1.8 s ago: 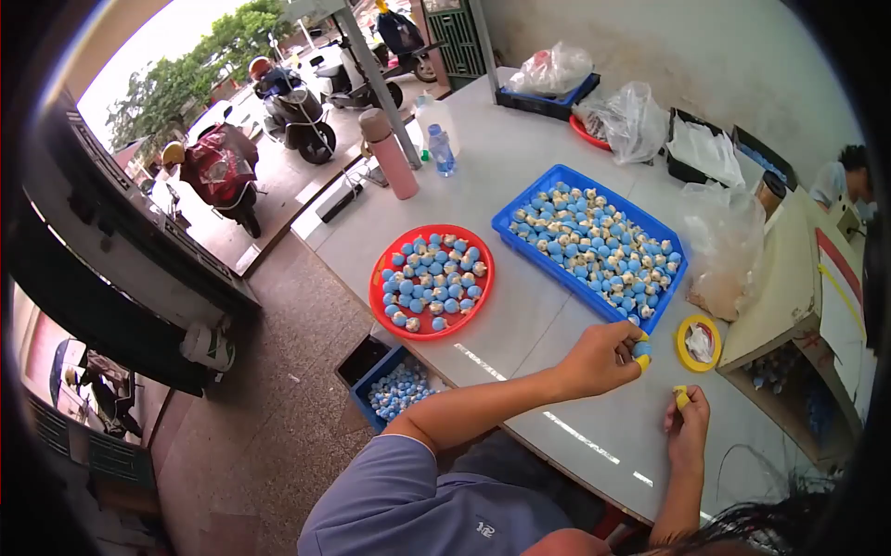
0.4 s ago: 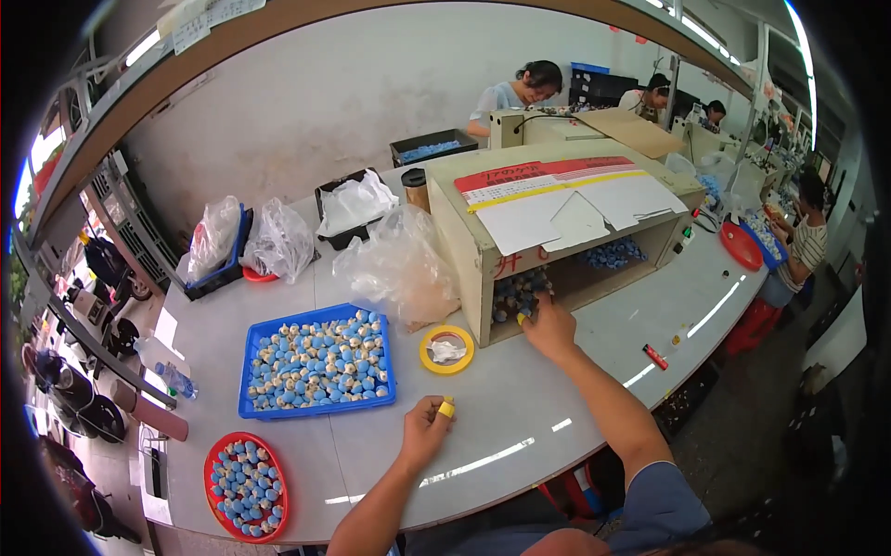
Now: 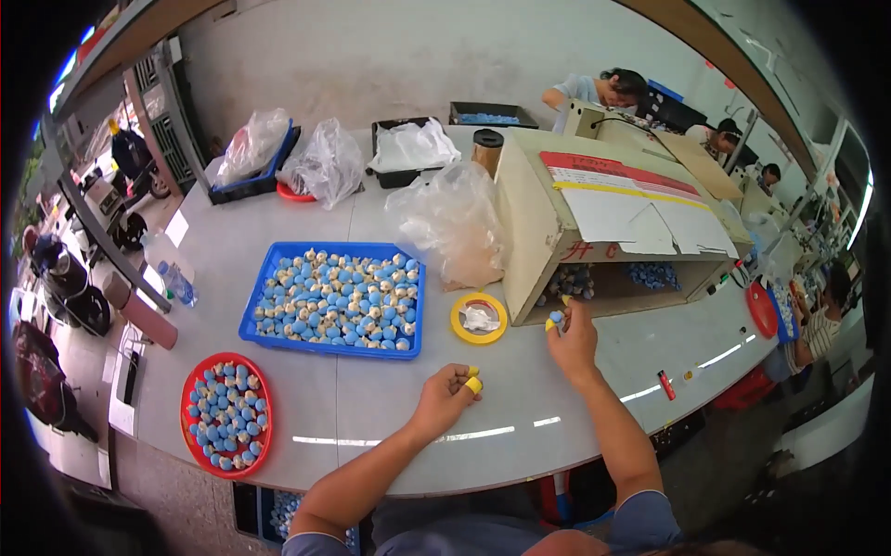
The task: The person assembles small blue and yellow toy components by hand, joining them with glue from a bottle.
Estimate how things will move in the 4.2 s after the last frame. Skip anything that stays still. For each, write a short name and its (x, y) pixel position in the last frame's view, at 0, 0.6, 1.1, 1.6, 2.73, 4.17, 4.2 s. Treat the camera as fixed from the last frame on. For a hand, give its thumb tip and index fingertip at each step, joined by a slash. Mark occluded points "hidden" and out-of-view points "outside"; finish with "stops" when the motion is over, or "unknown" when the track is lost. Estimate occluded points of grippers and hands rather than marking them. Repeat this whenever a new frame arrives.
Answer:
blue and cream toy head: (557, 318) (482, 378) (471, 388) (474, 390) (482, 401) (476, 394) (476, 394)
small white glue bottle: (689, 373) (689, 373) (689, 373) (676, 363) (521, 397) (515, 404) (515, 405)
left hand: (474, 381)/(472, 373) (486, 384)/(482, 369) (469, 392)/(476, 379) (473, 395)/(475, 381) (480, 406)/(486, 394) (476, 397)/(480, 391) (476, 396)/(480, 391)
right hand: (554, 323)/(568, 302) (502, 397)/(502, 374) (695, 385)/(716, 387) (668, 361)/(677, 364) (512, 404)/(517, 390) (508, 411)/(509, 397) (508, 411)/(508, 397)

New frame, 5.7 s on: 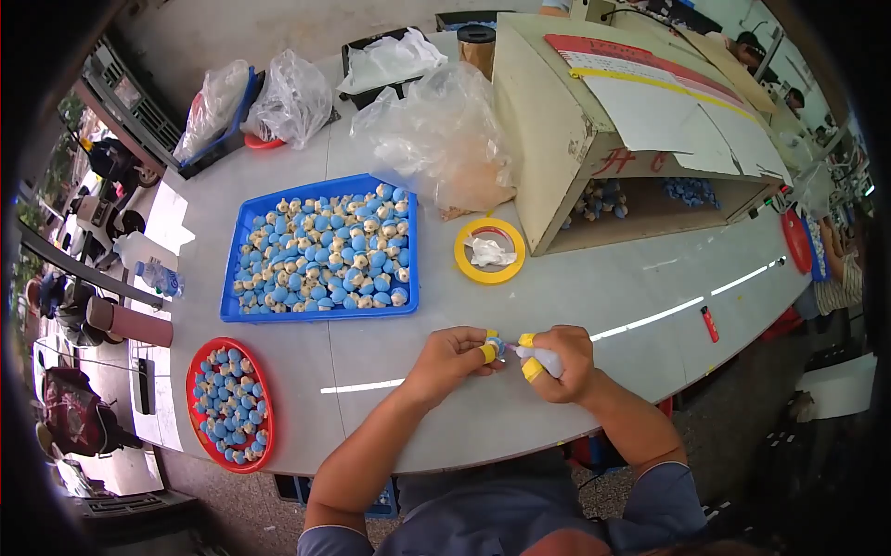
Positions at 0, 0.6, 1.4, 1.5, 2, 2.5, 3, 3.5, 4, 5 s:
small white glue bottle: (543, 360) (543, 357) (639, 324) (694, 315) (738, 317) (745, 320) stops
small blue toy body piece: hidden hidden hidden hidden hidden hidden hidden hidden (662, 215) (516, 331)
left hand: (492, 348)/(499, 342) (489, 348)/(497, 340) (484, 338)/(488, 324) (495, 339)/(500, 322) (485, 343)/(485, 328) (481, 359)/(483, 339) (483, 364)/(484, 348) (486, 359)/(488, 343) (492, 354)/(493, 339) (505, 344)/(498, 326)
right hand: (530, 359)/(533, 345) (529, 358)/(533, 343) (631, 327)/(641, 306) (683, 316)/(692, 303) (731, 317)/(741, 318) (684, 224)/(700, 205) (637, 210)/(644, 186) (677, 209)/(682, 191) (662, 218)/(666, 204) (525, 341)/(517, 321)

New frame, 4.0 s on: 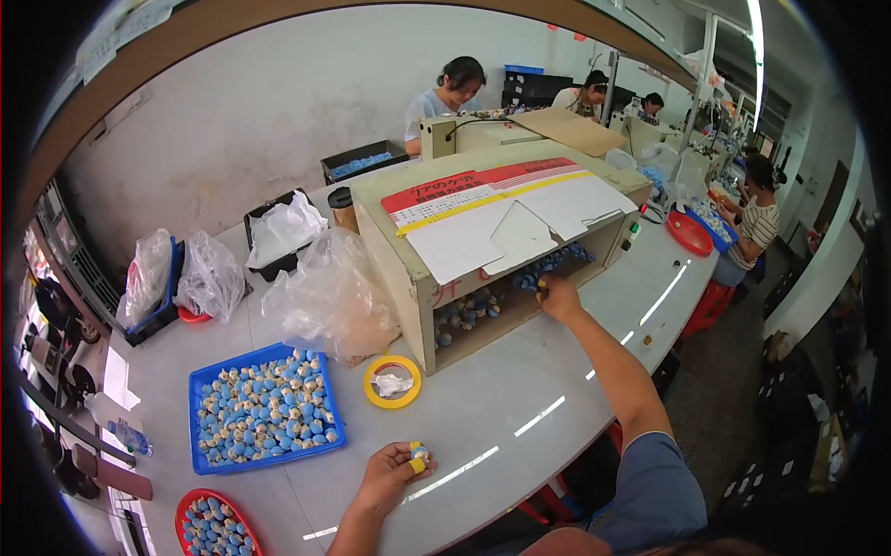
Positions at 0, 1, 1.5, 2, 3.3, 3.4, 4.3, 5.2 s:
blue and cream toy head: (419, 455) (423, 442) (423, 439) (425, 438) (430, 439) (430, 440) (432, 441) (419, 452)
small blue toy body piece: (542, 291) (432, 436) (432, 432) (431, 439) (434, 445) (434, 445) (435, 447) hidden
left hand: (421, 460)/(420, 448) (428, 448)/(419, 436) (414, 445)/(417, 433) (414, 442)/(422, 433) (418, 440)/(429, 435) (420, 441)/(429, 435) (418, 439)/(430, 438) (408, 446)/(416, 447)
right hand: (542, 294)/(542, 279) (443, 441)/(429, 428) (443, 435)/(427, 422) (438, 440)/(426, 428) (440, 440)/(430, 430) (438, 440)/(428, 430) (433, 444)/(427, 428) (415, 440)/(429, 447)

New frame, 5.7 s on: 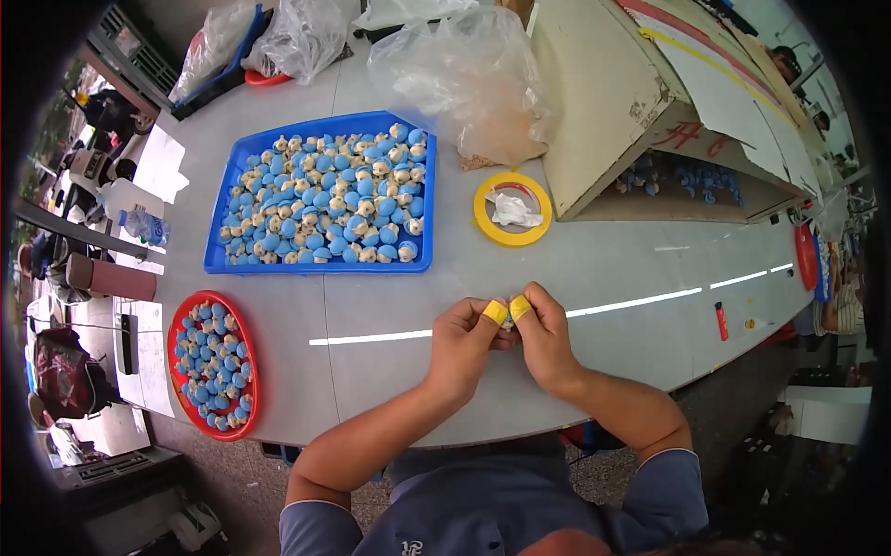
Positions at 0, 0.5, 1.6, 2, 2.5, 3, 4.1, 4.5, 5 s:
blue and cream toy head: (508, 320) (510, 325) (508, 326) (508, 326) (508, 327) (507, 321) (511, 294) (513, 300) (513, 303)
right hand: (516, 301)/(525, 317) (518, 304)/(529, 320) (515, 307)/(525, 323) (516, 307)/(525, 324) (516, 309)/(526, 325) (516, 301)/(521, 316) (524, 295)/(520, 286) (525, 302)/(522, 295) (524, 306)/(523, 298)

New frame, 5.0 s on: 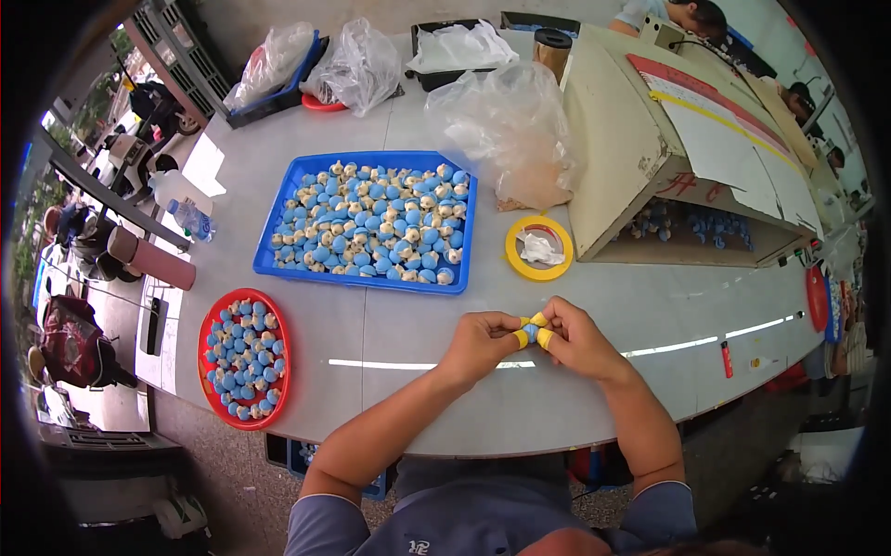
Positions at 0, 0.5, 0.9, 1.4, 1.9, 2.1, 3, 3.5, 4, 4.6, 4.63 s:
blue and cream toy head: hidden hidden hidden hidden hidden hidden hidden hidden (648, 254) (525, 314) (528, 313)
left hand: (523, 337)/(528, 326) (522, 334)/(524, 326) (522, 331)/(525, 325) (523, 334)/(525, 327) (523, 332)/(526, 326) (522, 327)/(524, 316) (262, 336)/(235, 316) (552, 342)/(549, 330) (543, 333)/(540, 309) (531, 320)/(527, 302) (530, 317)/(526, 300)
right hand: (542, 336)/(541, 328) (540, 334)/(539, 327) (541, 332)/(538, 325) (540, 337)/(540, 330) (540, 334)/(540, 327) (536, 328)/(536, 323) (552, 298)/(552, 297) (643, 249)/(652, 234) (634, 257)/(649, 239) (624, 338)/(642, 322) (650, 340)/(670, 328)

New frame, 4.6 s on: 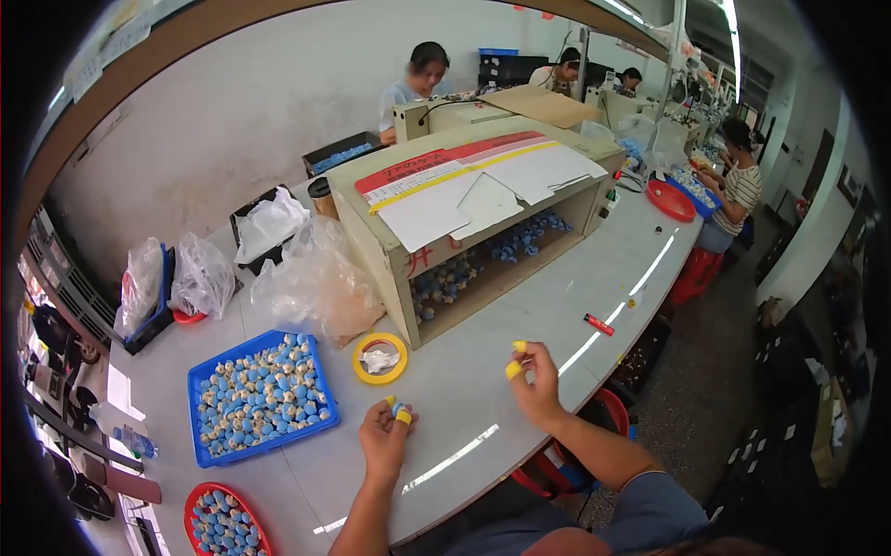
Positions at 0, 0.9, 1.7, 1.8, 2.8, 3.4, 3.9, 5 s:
small white glue bottle: (632, 302) (527, 354) (433, 398) (432, 399) (431, 422) stops
blue and cream toy head: (402, 409) (420, 429) (413, 433) (412, 433) (416, 439) (413, 434) stops
left hand: (403, 411)/(397, 400) (418, 429)/(419, 421) (408, 432)/(412, 424) (407, 433)/(412, 424) (414, 446)/(418, 431) (411, 437)/(415, 429) stops
right hand: (508, 366)/(518, 346) (528, 360)/(528, 343) (433, 403)/(431, 388) (432, 405)/(430, 389) (436, 431)/(428, 415) stops

